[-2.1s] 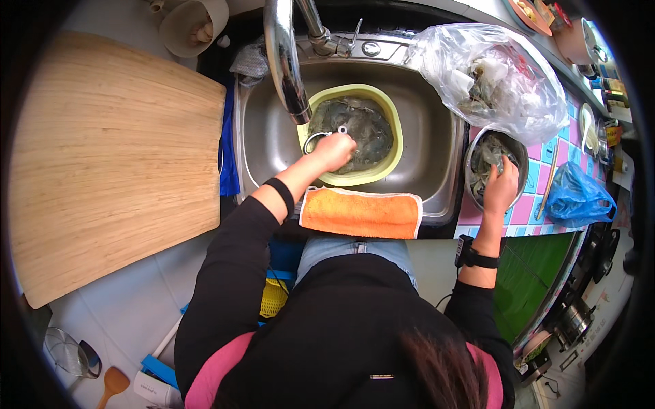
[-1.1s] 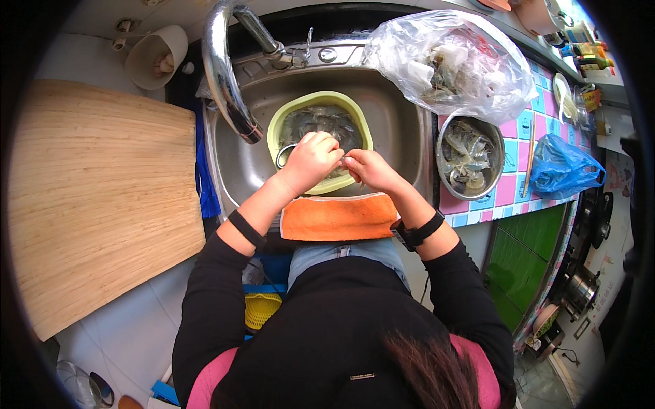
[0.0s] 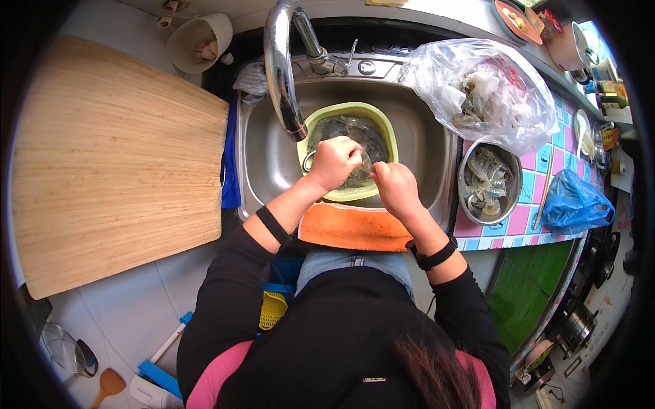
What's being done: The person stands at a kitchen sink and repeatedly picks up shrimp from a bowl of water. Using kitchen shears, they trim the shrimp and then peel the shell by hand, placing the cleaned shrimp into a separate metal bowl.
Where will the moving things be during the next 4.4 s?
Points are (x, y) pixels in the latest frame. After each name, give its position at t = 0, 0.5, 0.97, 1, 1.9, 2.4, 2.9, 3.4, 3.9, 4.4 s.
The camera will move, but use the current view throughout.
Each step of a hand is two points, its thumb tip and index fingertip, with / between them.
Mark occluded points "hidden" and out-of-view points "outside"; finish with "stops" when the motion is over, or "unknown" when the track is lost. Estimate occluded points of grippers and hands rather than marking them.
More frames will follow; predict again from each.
raw grey shrimp: (366, 163) (372, 167) (460, 128) (464, 126) (455, 112) (457, 108) (473, 119) stops
left hand: (358, 153)/(358, 152) (348, 129)/(348, 131) (464, 84)/(461, 77) (464, 87)/(461, 81) (461, 123)/(462, 119) (463, 113)/(462, 111) (471, 107)/(471, 98) (464, 118)/(471, 111) (463, 113)/(470, 109) (462, 112)/(469, 106)
right hand: (372, 174)/(380, 175) (382, 175)/(388, 175) (462, 142)/(459, 139) (466, 139)/(463, 136) (457, 127)/(450, 128) (460, 123)/(453, 122) (474, 126)/(468, 128) (475, 123)/(478, 121) stops

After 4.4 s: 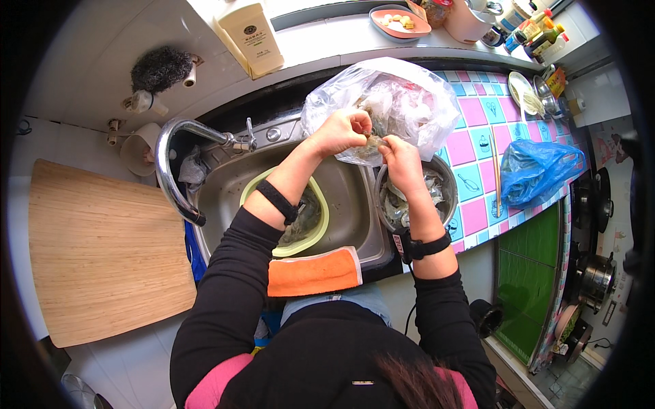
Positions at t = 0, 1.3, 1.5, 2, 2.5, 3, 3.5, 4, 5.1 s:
black and white kitchen shears: (276, 232) (276, 232) (276, 232) (276, 232) (276, 232) (276, 232) (286, 215) (268, 223) (264, 239)
raw grey shrimp: (375, 141) (370, 142) (376, 140) (381, 145) (309, 203) (307, 205) (306, 208) (318, 195) (313, 197)
left hand: (361, 142)/(367, 134) (365, 139)/(364, 130) (363, 134)/(363, 126) (358, 132)/(373, 107) (294, 210)/(286, 174) (290, 208)/(288, 188) (287, 224)/(284, 223) (271, 251)/(271, 242) (259, 261)/(263, 249)
right hand: (380, 147)/(382, 144) (377, 146)/(372, 143) (380, 148)/(377, 140) (387, 157)/(392, 144) (316, 207)/(317, 203) (310, 212)/(312, 214) (312, 208)/(312, 203) (327, 199)/(322, 192) (323, 198)/(317, 192)

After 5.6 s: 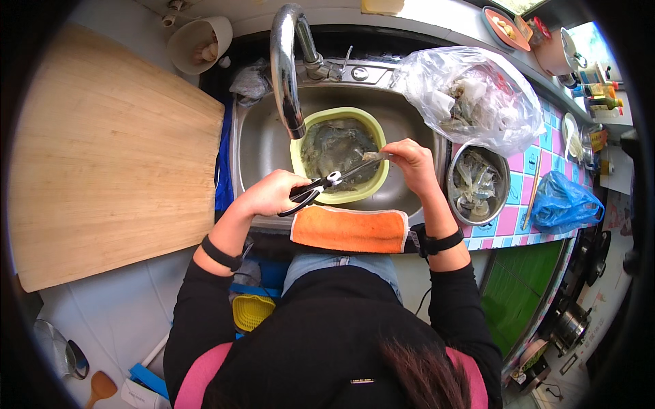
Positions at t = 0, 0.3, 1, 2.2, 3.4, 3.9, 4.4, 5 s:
black and white kitchen shears: (329, 181) (327, 187) (331, 193) (345, 202) (351, 191) (351, 188) (354, 184) (352, 182)
raw grey shrimp: (378, 156) (377, 159) (380, 154) (380, 147) (389, 136) (385, 134) (386, 131) (387, 126)
left hand: (305, 202)/(310, 192) (303, 207)/(308, 197) (307, 218)/(317, 205) (334, 237)/(340, 218) (334, 228)/(343, 210) (335, 225)/(343, 210) (338, 221)/(346, 208) (335, 219)/(347, 205)
right hand: (389, 157)/(384, 150) (386, 160)/(381, 153) (384, 159)/(378, 138) (388, 138)/(374, 142) (394, 126)/(380, 133) (391, 126)/(375, 132) (388, 128)/(374, 136) (382, 132)/(374, 139)

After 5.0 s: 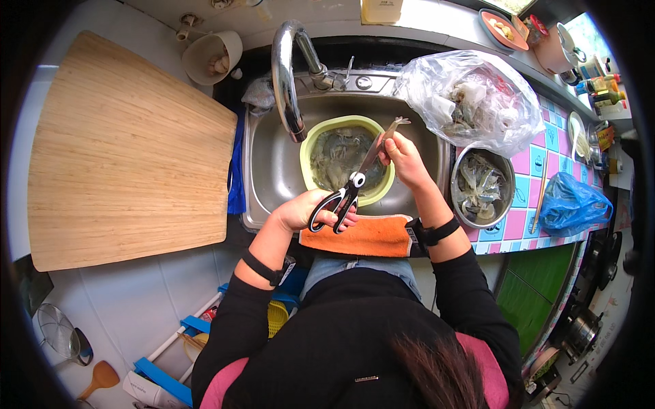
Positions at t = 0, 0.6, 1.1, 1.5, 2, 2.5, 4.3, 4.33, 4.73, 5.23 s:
black and white kitchen shears: (354, 184) (357, 181) (358, 175) (356, 174) (357, 173) (348, 165) hidden hidden hidden hidden
raw grey shrimp: (390, 132) (390, 128) (384, 129) (381, 131) (379, 134) (379, 134) (355, 155) (355, 155) (357, 156) (359, 160)
left hand: (339, 221)/(353, 209) (341, 218)/(354, 209) (343, 214)/(357, 203) (342, 213)/(356, 203) (346, 210)/(357, 202) (341, 197)/(344, 191) (349, 156)/(357, 155) (350, 156)/(357, 155) (351, 156)/(354, 151) (354, 162)/(362, 153)
right hand: (384, 138)/(377, 145) (384, 136)/(378, 142) (381, 136)/(379, 146) (380, 141)/(374, 146) (377, 144)/(374, 150) (377, 147)/(374, 157) (360, 166)/(366, 165) (360, 165)/(366, 165) (361, 164)/(364, 170) (366, 164)/(369, 176)

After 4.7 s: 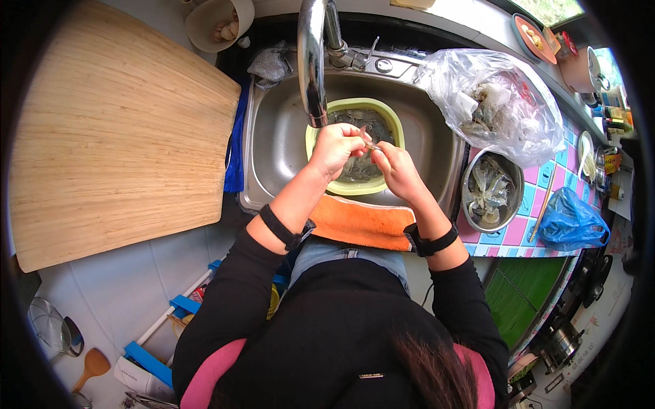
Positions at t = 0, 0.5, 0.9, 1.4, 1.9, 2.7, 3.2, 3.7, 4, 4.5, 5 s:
left hand: (364, 142)/(368, 137) (367, 150)/(377, 141) (372, 147)/(375, 144) (375, 136)/(373, 139) (357, 124)/(358, 125) (364, 155)/(374, 137) (373, 158)/(376, 140) (373, 153)/(373, 146) (367, 149)/(370, 141) (366, 135)/(369, 137) (372, 144)/(375, 144)

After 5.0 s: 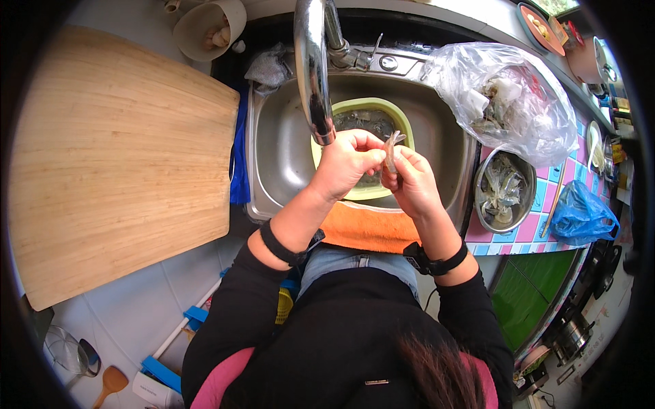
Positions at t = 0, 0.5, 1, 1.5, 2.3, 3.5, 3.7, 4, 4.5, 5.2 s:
raw grey shrimp: (391, 152) (392, 153) (393, 155) (396, 150) (398, 171) (395, 167) (391, 166) (392, 165) (393, 162) hidden
left hand: (383, 151)/(385, 151) (384, 157)/(386, 155) (385, 159)/(388, 156) (389, 155)/(386, 156) (389, 162)/(390, 159) (389, 169)/(382, 166) (388, 156)/(384, 162) (382, 149)/(379, 155) (385, 148)/(382, 141) (357, 168)/(362, 146)
right hand: (393, 152)/(386, 163) (390, 165)/(397, 162) (389, 164)/(390, 165) (396, 158)/(398, 148) (396, 160)/(398, 158) (388, 160)/(393, 167) (394, 153)/(389, 164) (395, 148)/(389, 159) (392, 147)/(390, 150) (373, 155)/(373, 155)

